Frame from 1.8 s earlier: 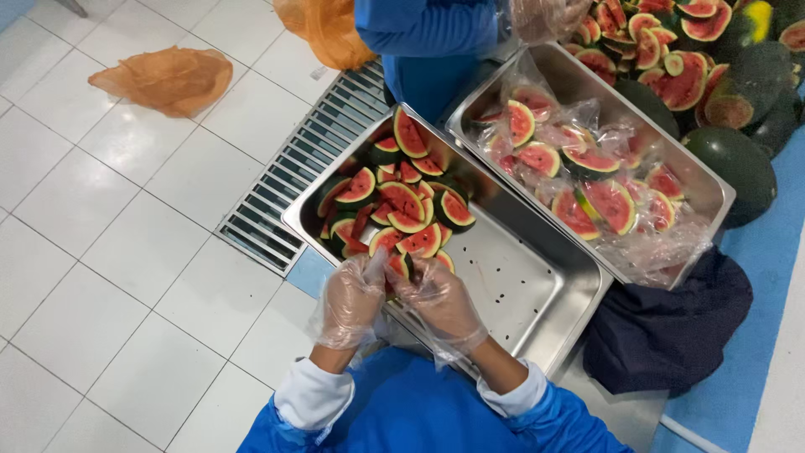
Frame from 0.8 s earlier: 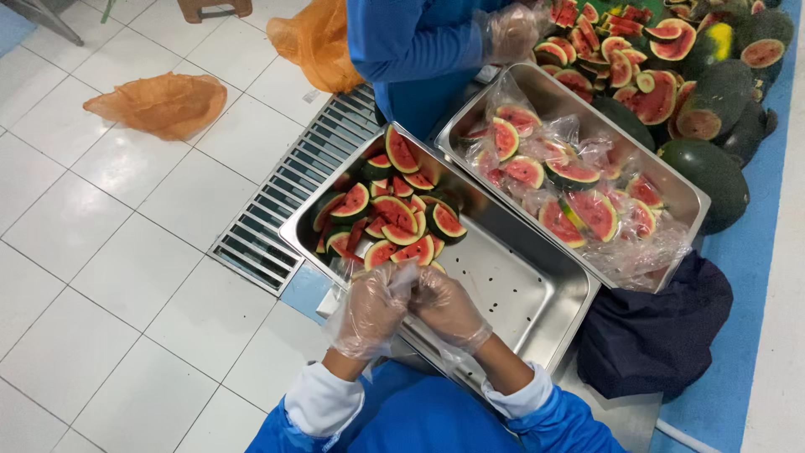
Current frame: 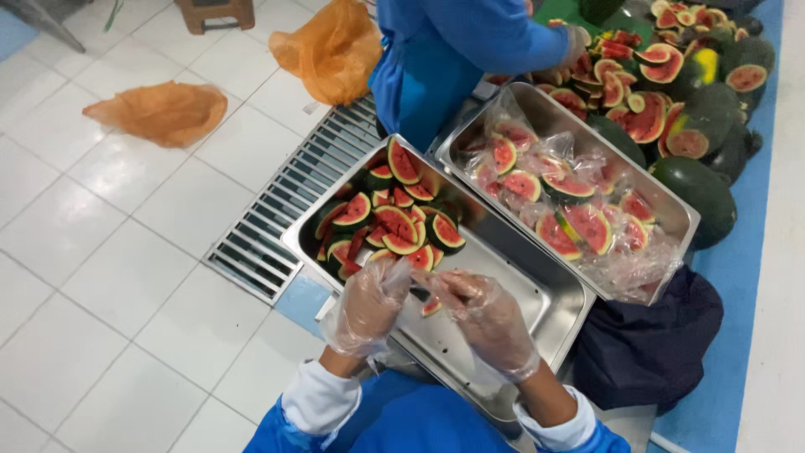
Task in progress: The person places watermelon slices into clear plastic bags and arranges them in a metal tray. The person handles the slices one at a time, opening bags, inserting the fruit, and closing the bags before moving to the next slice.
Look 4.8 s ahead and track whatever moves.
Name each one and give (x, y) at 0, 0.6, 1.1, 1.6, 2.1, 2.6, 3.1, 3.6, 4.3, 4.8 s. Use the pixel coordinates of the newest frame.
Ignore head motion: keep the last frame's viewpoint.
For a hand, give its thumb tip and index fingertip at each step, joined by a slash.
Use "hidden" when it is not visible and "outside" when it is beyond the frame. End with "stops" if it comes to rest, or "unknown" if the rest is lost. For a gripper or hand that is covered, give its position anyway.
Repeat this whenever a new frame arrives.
watermelon slice: (423, 289) (574, 171) (565, 163) stops
clear plastic bag: (415, 284) (576, 173) (565, 158) stops
clear plastic bag: hidden hidden (388, 324) (395, 318) (399, 318) (408, 286) (443, 247) (460, 316) (451, 316) (440, 310)
clear plastic bag: (381, 342) (385, 316) (372, 331) (376, 350) (387, 363) (380, 356) (380, 351) (374, 349) (362, 362) (374, 360)
left hand: (408, 269)/(398, 279) (362, 267)/(374, 254) (377, 264)/(381, 252) (385, 270)/(385, 259) (400, 280)/(402, 267) (395, 279)/(393, 277) (385, 277)/(388, 256) (388, 269)/(395, 261) (389, 305)/(389, 294) (412, 301)/(388, 305)
right hand: (438, 293)/(424, 276) (553, 199)/(554, 200) (397, 323)/(403, 305) (416, 308)/(412, 310) (411, 287)/(409, 279) (431, 258)/(433, 261) (445, 246)/(439, 242) (439, 300)/(433, 301) (449, 287)/(451, 283) (433, 286)/(448, 282)

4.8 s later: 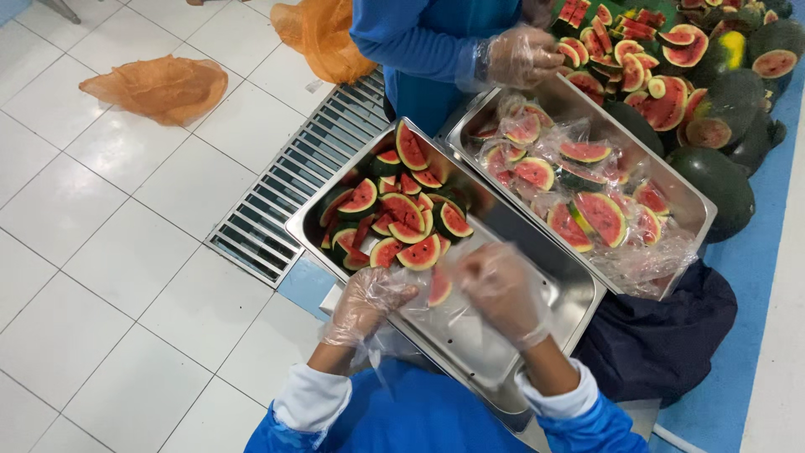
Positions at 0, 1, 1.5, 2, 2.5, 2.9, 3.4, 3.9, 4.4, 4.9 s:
watermelon slice: hidden hidden hidden (359, 190) (424, 264) (419, 281) (422, 282) (418, 285) (426, 289) (441, 281)
clear plastic bag: (447, 302) (400, 313) (367, 300) (372, 301) (370, 281) (402, 282) (407, 285) (411, 291) (424, 304) (434, 294)
clear plastic bag: (377, 350) (371, 354) (333, 353) (337, 357) (356, 344) hidden hidden hidden hidden hidden
left hand: (418, 292)/(393, 295) (407, 293)/(397, 299) (334, 274)/(327, 295) (334, 280)/(328, 296) (366, 272)/(356, 286) (403, 301)/(400, 297) (412, 303)/(398, 300) (423, 309)/(415, 295) (424, 318)/(420, 302) (422, 292)/(417, 292)
right hand: (440, 278)/(455, 274) (405, 311)/(407, 311) (377, 232)/(392, 227) (367, 202)/(360, 185) (446, 259)/(457, 253) (435, 280)/(442, 269) (427, 292)/(425, 270) (415, 308)/(410, 282) (415, 317)/(417, 286) (455, 278)/(460, 262)

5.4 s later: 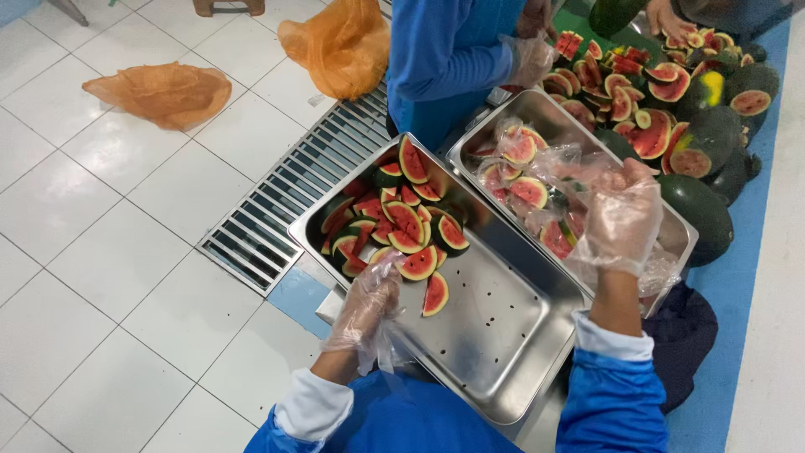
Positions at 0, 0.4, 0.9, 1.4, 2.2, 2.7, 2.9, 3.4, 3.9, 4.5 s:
watermelon slice: (572, 226) (563, 211) stops
clear plastic bag: hidden (398, 328) (404, 343) (402, 305) (461, 285) (445, 305) (441, 304) (426, 305) (410, 292) (412, 294)
clear plastic bag: (377, 321) (376, 335) (371, 338) (388, 356) (375, 364) (370, 370) (367, 374) (365, 380) (363, 380) (369, 375)
left hand: (396, 277)/(400, 258) (393, 280)/(392, 256) (387, 271)/(390, 250) (403, 281)/(402, 283) (385, 276)/(396, 299) (419, 289)/(426, 291) (406, 293)/(412, 295) (406, 312)/(402, 324) (394, 310)/(389, 318) (393, 304)/(380, 319)
right hand: (597, 180)/(621, 158) (423, 288)/(413, 279) (406, 305)/(408, 304) (410, 279)/(410, 274) (440, 260)/(443, 260) (420, 290)/(421, 274) (428, 286)/(426, 272) (424, 276)/(430, 273) (400, 320)/(409, 318) (417, 310)/(431, 316)

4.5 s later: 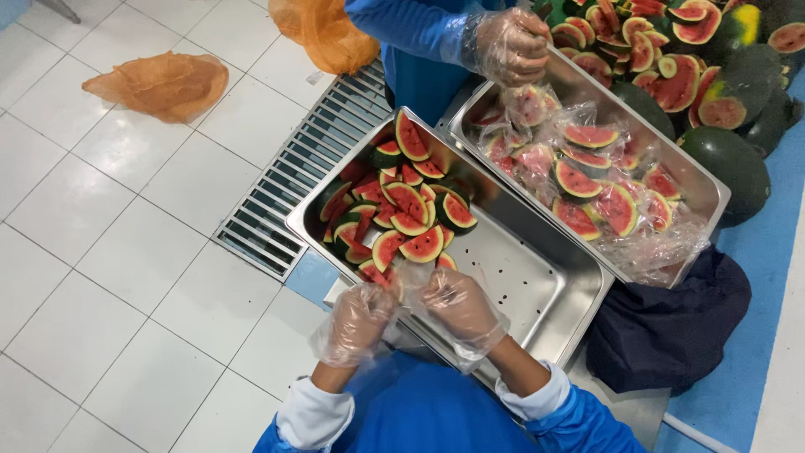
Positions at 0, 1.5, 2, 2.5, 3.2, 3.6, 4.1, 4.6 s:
watermelon slice: (423, 245) (424, 271) (410, 273) (411, 276) (415, 280) (418, 282) (558, 177) (564, 174)
clear plastic bag: (413, 282) (371, 263) (388, 279) (394, 276) (408, 310) (427, 282) (551, 173) (561, 172)
clear plastic bag: (374, 367) (373, 339) hidden hidden hidden (378, 363) (371, 323) (408, 317)
left hand: (393, 294)/(382, 310) (368, 269)/(359, 263) (397, 289)/(395, 276) (412, 304)/(413, 284) (414, 311)/(432, 287) (406, 289)/(410, 268) (351, 253)/(385, 245) (320, 248)/(379, 245)
right hand: (419, 297)/(434, 302) (436, 281)/(449, 266) (404, 295)/(409, 253) (426, 289)/(430, 281) (414, 320)/(407, 300) (463, 266)/(460, 248) (519, 201)/(512, 184) (413, 288)/(408, 282)

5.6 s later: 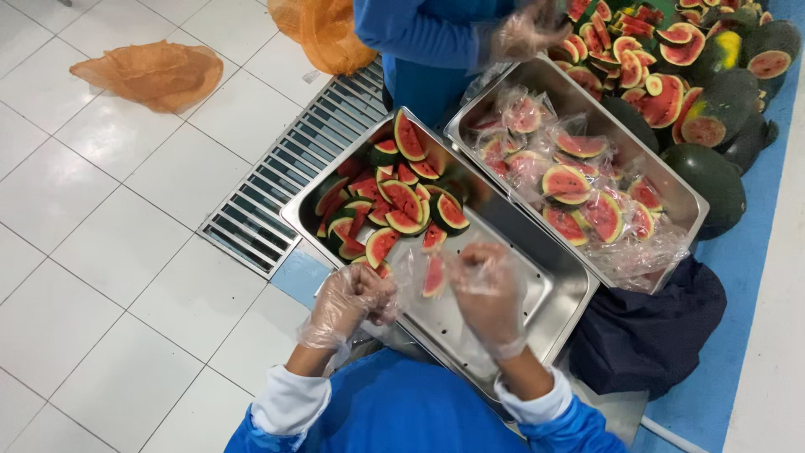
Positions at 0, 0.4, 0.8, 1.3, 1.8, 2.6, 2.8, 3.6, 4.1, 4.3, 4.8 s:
watermelon slice: (434, 276) (434, 276) (434, 276) (434, 276) (430, 281) (416, 274) (418, 277) (411, 301) hidden hidden hidden
clear plastic bag: (421, 283) (399, 316) (406, 280) (359, 293) (360, 294) (381, 267) (402, 271) (392, 266) (386, 273) (399, 275) (420, 308)
left hand: (389, 287)/(376, 293) (401, 294)/(401, 311) (380, 290)/(368, 308) (322, 270)/(321, 268) (331, 267)/(328, 266) (376, 265)/(367, 262) (393, 269)/(384, 259) (403, 291)/(400, 286) (400, 302)/(399, 284) (406, 298)/(407, 288) (417, 306)/(419, 297)
right hand: (442, 270)/(458, 259) (391, 317)/(389, 313) (419, 289)/(430, 294) (415, 279)/(441, 286) (421, 271)/(436, 271) (426, 264)/(437, 252) (412, 273)/(424, 258) (400, 312)/(400, 288) (402, 307)/(399, 296) (412, 305)/(413, 289) (423, 300)/(428, 287)

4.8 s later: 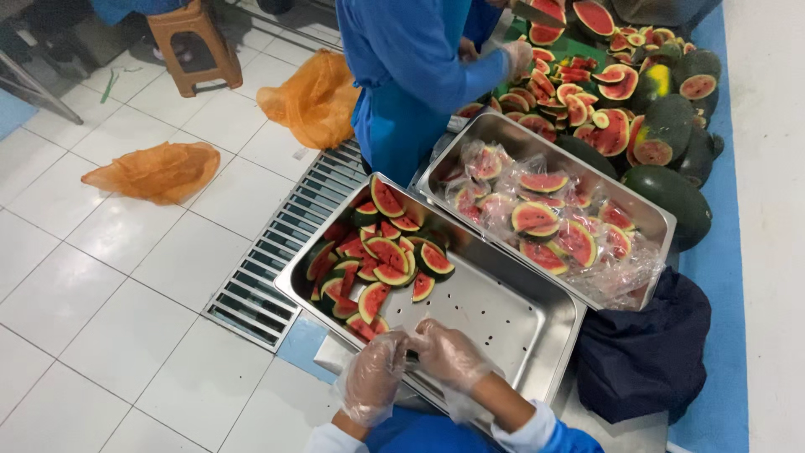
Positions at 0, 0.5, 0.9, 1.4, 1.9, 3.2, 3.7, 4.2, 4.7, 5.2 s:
watermelon slice: hidden hidden (468, 320) (527, 250) (582, 184) stops
clear plastic bag: (413, 346) (424, 347) (480, 300) (602, 244) (585, 185) stops
folded stack of plastic bags: hidden hidden hidden hidden hidden hidden hidden (566, 333) (413, 322) (397, 324)
left hand: (404, 344)/(406, 335) (407, 331)/(409, 326) (389, 330)/(393, 328) (384, 332)/(387, 331) (397, 332)/(401, 331) (393, 343)/(396, 342) (398, 341)/(401, 341) (431, 351)/(432, 350) (402, 323)/(407, 322) (387, 328)/(389, 312)
right hand: (412, 338)/(416, 324) (443, 343)/(433, 328) (517, 280)/(509, 272) (596, 260)/(601, 274) (559, 348)/(571, 337) (552, 301)/(562, 296) (556, 322)/(561, 314) (579, 342)/(575, 343) (436, 334)/(434, 333) (403, 339)/(407, 330)

